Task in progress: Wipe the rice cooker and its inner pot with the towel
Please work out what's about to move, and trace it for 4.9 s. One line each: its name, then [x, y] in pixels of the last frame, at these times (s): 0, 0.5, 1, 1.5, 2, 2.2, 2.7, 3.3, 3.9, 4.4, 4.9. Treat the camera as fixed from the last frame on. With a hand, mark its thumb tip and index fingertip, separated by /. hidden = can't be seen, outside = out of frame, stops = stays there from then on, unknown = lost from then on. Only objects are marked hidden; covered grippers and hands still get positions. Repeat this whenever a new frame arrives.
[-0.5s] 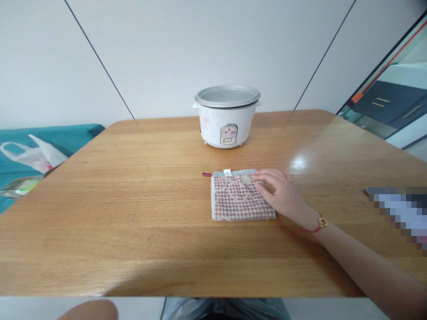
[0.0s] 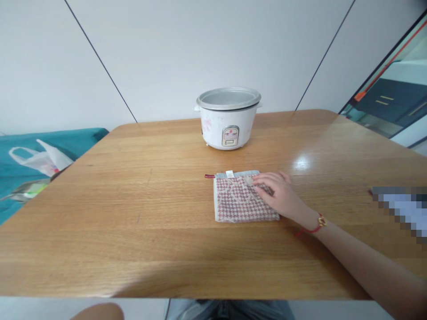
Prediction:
right hand: [257, 188]/[253, 186] [259, 184]/[255, 183] [255, 186]/[250, 177] [260, 181]/[256, 173] [264, 180]/[260, 180] [264, 179]/[261, 179] [264, 179]/[262, 179] [260, 182]/[255, 181] stops

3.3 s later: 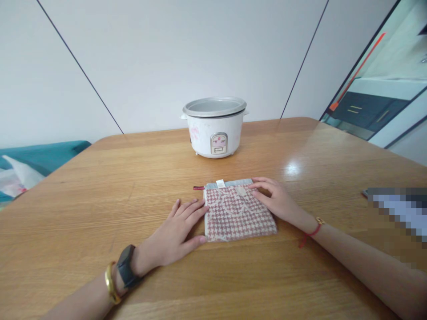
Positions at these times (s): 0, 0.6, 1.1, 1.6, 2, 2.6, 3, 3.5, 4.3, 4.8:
left hand: [205, 239]/[210, 210] [205, 238]/[210, 209] [205, 239]/[210, 211] [205, 240]/[210, 211] [206, 242]/[210, 211] [206, 236]/[214, 210] [207, 232]/[213, 202] [209, 196]/[208, 188] [205, 184]/[204, 185] [205, 188]/[204, 190]
right hand: [253, 191]/[248, 190] [253, 191]/[248, 189] [255, 192]/[249, 189] [255, 192]/[249, 189] [255, 192]/[249, 190] [255, 189]/[255, 189] [257, 187]/[256, 189] [250, 181]/[251, 183] [246, 183]/[250, 187] [247, 183]/[248, 185]

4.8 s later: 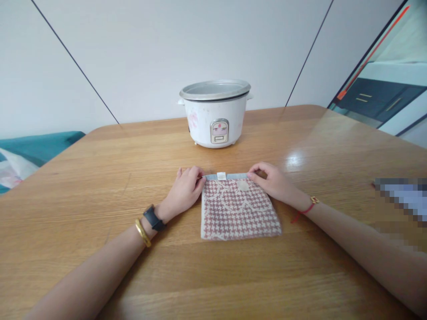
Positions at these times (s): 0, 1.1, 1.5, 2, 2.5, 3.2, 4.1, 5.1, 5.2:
left hand: [204, 179]/[203, 181] [205, 181]/[204, 182] [203, 183]/[202, 184] [203, 183]/[203, 185] [206, 188]/[209, 189] [211, 197]/[212, 186] [209, 197]/[211, 186] [206, 182]/[206, 170] [197, 147]/[194, 139]
right hand: [248, 174]/[249, 176] [247, 175]/[246, 178] [248, 175]/[246, 177] [249, 176]/[244, 174] [248, 176]/[246, 174] [251, 178]/[247, 182] [251, 179]/[247, 180] [252, 162]/[248, 160] [252, 128]/[251, 126]

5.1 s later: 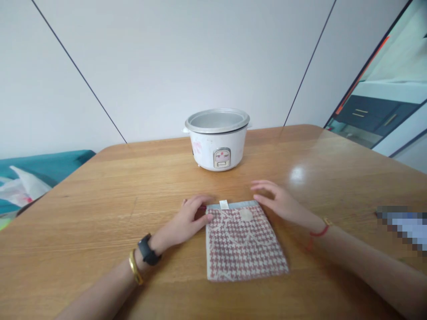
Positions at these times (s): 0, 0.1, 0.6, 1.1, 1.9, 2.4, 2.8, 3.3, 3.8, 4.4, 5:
red and white houndstooth towel: [244, 243] [244, 243] [244, 243] [244, 243] [226, 206] [201, 249] [234, 212] [226, 238] [222, 239] [226, 235] [228, 235]
metal inner pot: [218, 121] [218, 121] hidden hidden [199, 209] [191, 217] [198, 238] [210, 211] [210, 205] [217, 201] [221, 200]
left hand: [211, 208]/[211, 194] [202, 174]/[199, 163] unknown
right hand: [255, 187]/[252, 184] [255, 154]/[253, 151] unknown

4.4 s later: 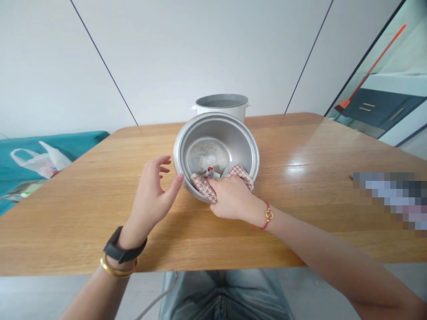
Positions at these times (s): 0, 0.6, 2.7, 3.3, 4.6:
red and white houndstooth towel: [222, 180] [224, 178] [229, 175] [223, 178] [217, 139]
left hand: [181, 177]/[172, 158] [207, 199]/[182, 152] [222, 184]/[197, 147] [201, 173]/[192, 165] [201, 183]/[188, 149]
right hand: [213, 199]/[204, 185] [211, 195]/[200, 177] [216, 194]/[212, 187] [209, 202]/[207, 188] [215, 152]/[212, 130]

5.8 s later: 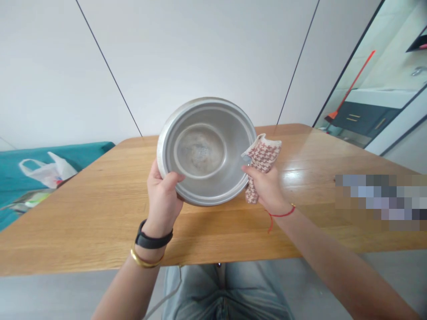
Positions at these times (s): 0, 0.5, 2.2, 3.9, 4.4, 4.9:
red and white houndstooth towel: [262, 162] [289, 134] [244, 111] [247, 196] stops
metal inner pot: [207, 151] [226, 155] [211, 174] hidden [279, 135] [270, 129]
white rice cooker body: [219, 119] [219, 119] [219, 119] [219, 119] [215, 124] [213, 127]
left hand: [186, 172]/[173, 149] [208, 193]/[211, 201] [169, 175]/[189, 167] [181, 136]/[199, 132] unknown
right hand: [243, 164]/[253, 158] [268, 139]/[273, 132] [227, 135]/[226, 118] unknown

